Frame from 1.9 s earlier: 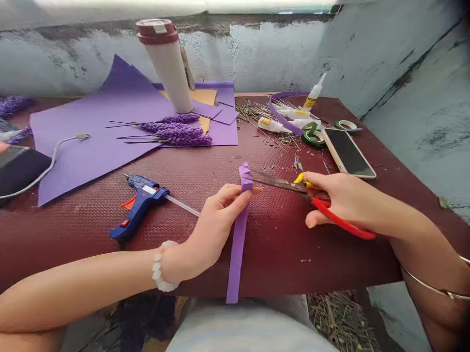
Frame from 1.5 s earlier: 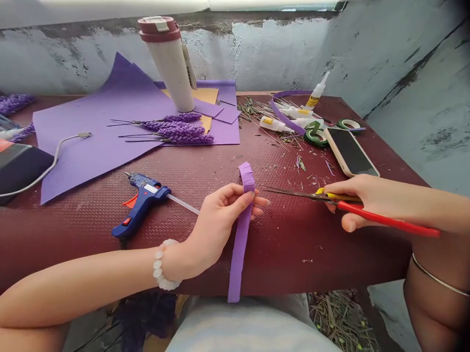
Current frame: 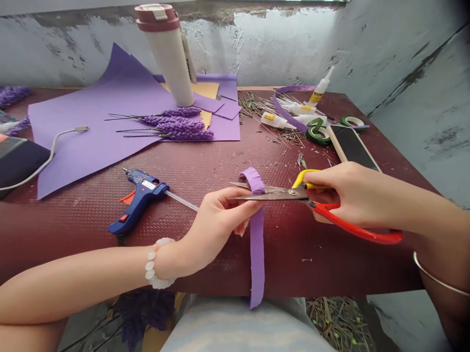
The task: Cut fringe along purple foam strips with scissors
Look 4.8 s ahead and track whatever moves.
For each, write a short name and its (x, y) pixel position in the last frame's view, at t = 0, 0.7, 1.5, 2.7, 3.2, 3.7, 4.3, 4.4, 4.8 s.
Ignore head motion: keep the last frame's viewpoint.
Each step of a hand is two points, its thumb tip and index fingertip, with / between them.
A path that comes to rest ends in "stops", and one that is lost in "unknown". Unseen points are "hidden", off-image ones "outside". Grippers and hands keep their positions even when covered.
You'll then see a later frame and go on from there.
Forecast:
purple foam strip: (257, 227) (256, 225) (256, 228) (251, 231) (248, 225) (247, 224) (244, 226) stops
red and yellow scissors: (306, 195) (306, 198) (311, 201) (316, 206) (309, 202) stops
left hand: (284, 201)/(263, 206) (280, 202)/(262, 210) (290, 206)/(266, 213) (282, 200)/(267, 233) (275, 192)/(263, 220) (278, 191)/(262, 220) (283, 198)/(256, 223) stops
right hand: (304, 214)/(315, 206) (305, 218)/(313, 210) (313, 214)/(322, 211) (325, 262)/(326, 217) (309, 240)/(317, 218) (310, 237)/(320, 219) (314, 255)/(319, 214) (318, 251)/(322, 212) (327, 248)/(322, 214)

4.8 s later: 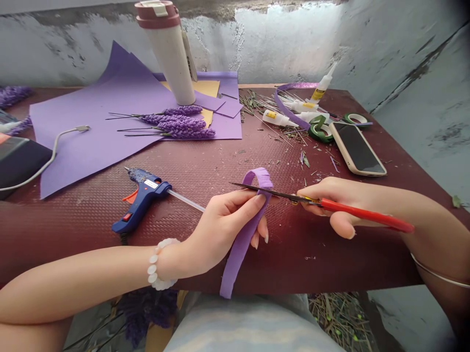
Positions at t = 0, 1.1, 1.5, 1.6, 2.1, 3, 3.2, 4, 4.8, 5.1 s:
red and yellow scissors: (312, 201) (298, 194) (295, 196) (296, 196) (300, 198) (311, 204) (309, 202) (306, 200) (310, 203) (310, 204)
left hand: (288, 193)/(264, 221) (275, 187)/(251, 199) (276, 186)/(270, 203) (279, 188)/(269, 203) (277, 189)/(270, 205) (276, 191)/(267, 212) (281, 192)/(265, 215) (281, 190)/(264, 214) (284, 191)/(272, 210) (288, 193)/(273, 214)
right hand: (334, 246)/(326, 212) (296, 243)/(296, 201) (288, 243)/(293, 204) (285, 239)/(298, 205) (300, 216)/(305, 209) (304, 228)/(324, 218) (300, 235)/(323, 216) (309, 248)/(321, 214) (319, 238)/(324, 218) (302, 245)/(322, 218)

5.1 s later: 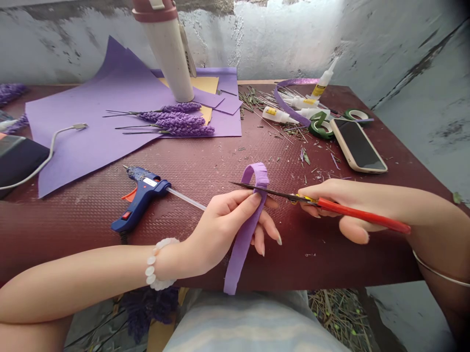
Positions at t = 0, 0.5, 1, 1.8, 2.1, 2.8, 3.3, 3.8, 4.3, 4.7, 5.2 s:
purple foam strip: (250, 220) (248, 219) (248, 219) (247, 216) (243, 214) (247, 217) (249, 218) (250, 221) (249, 222) (249, 221) (242, 214)
red and yellow scissors: (311, 201) (310, 200) (309, 199) (297, 192) (296, 190) (297, 193) (301, 196) (313, 203) (312, 202) (311, 202) (297, 188)
left hand: (289, 189)/(274, 211) (290, 184)/(268, 210) (288, 187)/(263, 213) (283, 183)/(269, 200) (270, 177)/(262, 191) (271, 185)/(272, 209) (271, 188)/(275, 216) (283, 186)/(268, 220) (293, 195)/(272, 212) (288, 184)/(269, 212) (277, 175)/(261, 192)
right hand: (303, 242)/(323, 215) (316, 255)/(326, 210) (315, 255)/(327, 210) (292, 247)/(299, 204) (287, 242)/(286, 193) (281, 219)/(302, 197) (281, 216)/(319, 203) (312, 249)/(325, 215) (341, 244)/(323, 211) (336, 236)/(324, 214) (280, 231)/(295, 196)

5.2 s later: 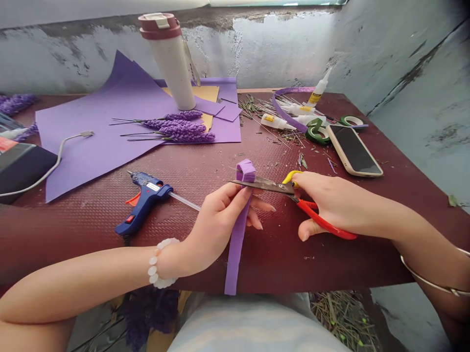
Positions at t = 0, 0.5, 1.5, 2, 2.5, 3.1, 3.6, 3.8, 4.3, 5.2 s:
purple foam strip: (241, 217) (244, 219) (247, 221) (250, 223) (250, 226) (251, 226) (240, 227) (240, 227) (239, 189) (240, 200)
red and yellow scissors: (294, 192) (291, 195) (295, 200) (306, 207) (307, 210) (307, 209) (305, 195) (304, 191) (309, 188) (303, 203)
left hand: (273, 180)/(260, 196) (270, 185)/(261, 201) (272, 190)/(266, 213) (274, 192)/(267, 215) (280, 193)/(265, 225) (281, 195)/(267, 223) (265, 189)/(256, 205) (262, 191)/(252, 206) (264, 184)/(243, 202) (266, 200)/(252, 202)
right hand: (278, 234)/(293, 200) (277, 238)/(289, 200) (278, 233)/(297, 206) (298, 250)/(319, 222) (314, 263)/(316, 224) (306, 259)/(321, 223) (293, 240)/(300, 206) (285, 231)/(300, 200) (288, 209)/(320, 198) (296, 215)/(306, 209)

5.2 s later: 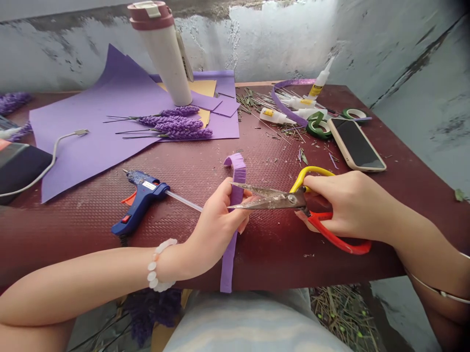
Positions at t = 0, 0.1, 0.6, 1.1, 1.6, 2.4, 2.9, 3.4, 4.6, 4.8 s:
purple foam strip: (236, 198) (237, 199) (238, 199) (239, 201) (239, 206) (238, 208) (235, 203) (236, 203) (239, 195) (236, 221)
red and yellow scissors: (303, 200) (302, 201) (302, 202) (306, 207) (305, 208) (318, 213) (305, 202) (303, 203) (314, 194) (322, 196)
left hand: (264, 198)/(249, 201) (265, 197)/(250, 199) (270, 200)/(248, 202) (282, 194)/(250, 203) (287, 196)/(250, 204) (285, 212)/(249, 204) (271, 195)/(243, 207) (272, 201)/(243, 207) (266, 186)/(247, 208) (262, 181)/(249, 197)
right hand: (295, 212)/(306, 207) (295, 211)/(303, 206) (297, 216)/(298, 211) (294, 223)/(313, 216) (296, 224)/(319, 217) (304, 236)/(327, 227) (301, 206)/(309, 205) (301, 207)/(310, 207) (295, 209)/(321, 206) (300, 210)/(331, 212)

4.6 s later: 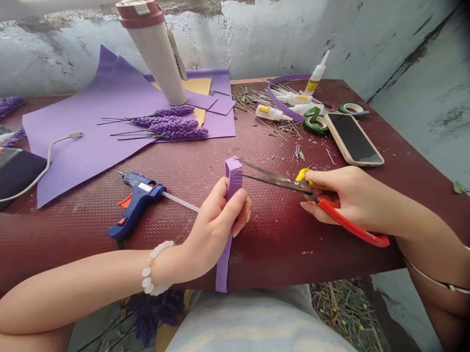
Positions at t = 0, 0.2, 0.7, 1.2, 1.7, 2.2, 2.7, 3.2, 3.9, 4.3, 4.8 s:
purple foam strip: (233, 194) (230, 220) (228, 226) (233, 226) (236, 240) (227, 258) (234, 243) (240, 232) (231, 251) (230, 255) (232, 246)
red and yellow scissors: (311, 191) (318, 192) (310, 198) (305, 200) (293, 201) stops
left hand: (261, 183)/(242, 206) (256, 179)/(244, 196) (250, 205)/(242, 206) (261, 180)/(250, 208) (278, 191)/(253, 220) (263, 193)/(249, 216) (270, 189)/(251, 215) (275, 192)/(260, 218) (277, 191)/(259, 218) (283, 191)/(258, 218) (278, 187)/(250, 222)
right hand: (292, 206)/(318, 203) (297, 207)/(329, 208) (299, 214)/(320, 215) (298, 215)/(318, 213) (288, 216)/(300, 211) (292, 213)/(302, 209) (291, 215)/(306, 213) (284, 214)/(298, 210) (294, 215)/(305, 212) (286, 217)/(306, 212) (292, 214)/(301, 212)

